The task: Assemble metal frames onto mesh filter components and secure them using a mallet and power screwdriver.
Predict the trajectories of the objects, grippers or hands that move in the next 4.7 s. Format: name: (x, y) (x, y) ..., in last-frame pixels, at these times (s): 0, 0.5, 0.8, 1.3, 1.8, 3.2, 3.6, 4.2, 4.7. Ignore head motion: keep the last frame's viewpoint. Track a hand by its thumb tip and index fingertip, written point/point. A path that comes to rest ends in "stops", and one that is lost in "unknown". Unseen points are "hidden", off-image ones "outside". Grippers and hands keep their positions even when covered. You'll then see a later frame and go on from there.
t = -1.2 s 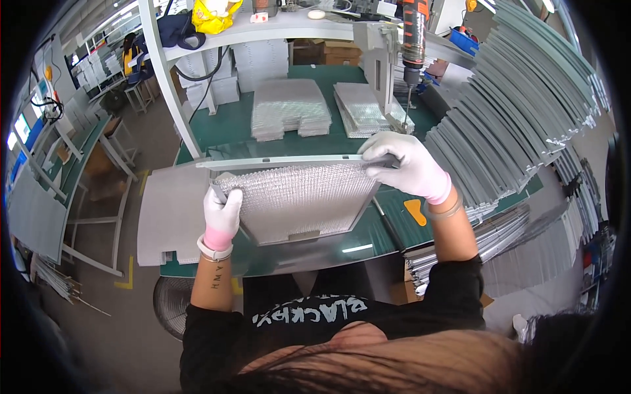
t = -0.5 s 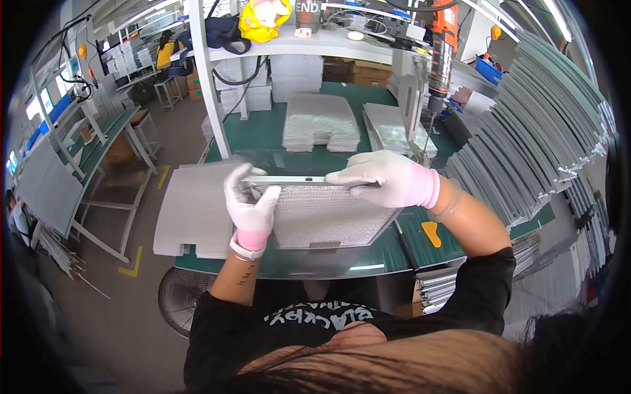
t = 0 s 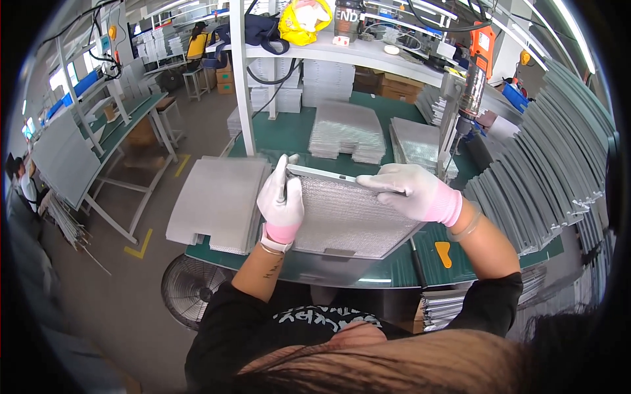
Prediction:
metal-framed mesh filter: (347, 214) (346, 216) (346, 216) (348, 217) (358, 221) (382, 237) (382, 232) (391, 234) (390, 234)
left hand: (293, 177)/(287, 155) (293, 181)/(285, 162) (293, 181)/(287, 169) (297, 188)/(286, 173) (296, 200)/(288, 179) (322, 212)/(328, 184) (313, 200)/(299, 160) (226, 173)/(225, 157) (333, 212)/(345, 175)
right hand: (386, 199)/(360, 179) (386, 199)/(360, 184) (386, 201)/(361, 185) (347, 192)/(333, 174) (423, 258)/(428, 237) (450, 226)/(458, 216) (454, 234)/(459, 229) (479, 236)/(483, 231) (467, 243)/(474, 237)

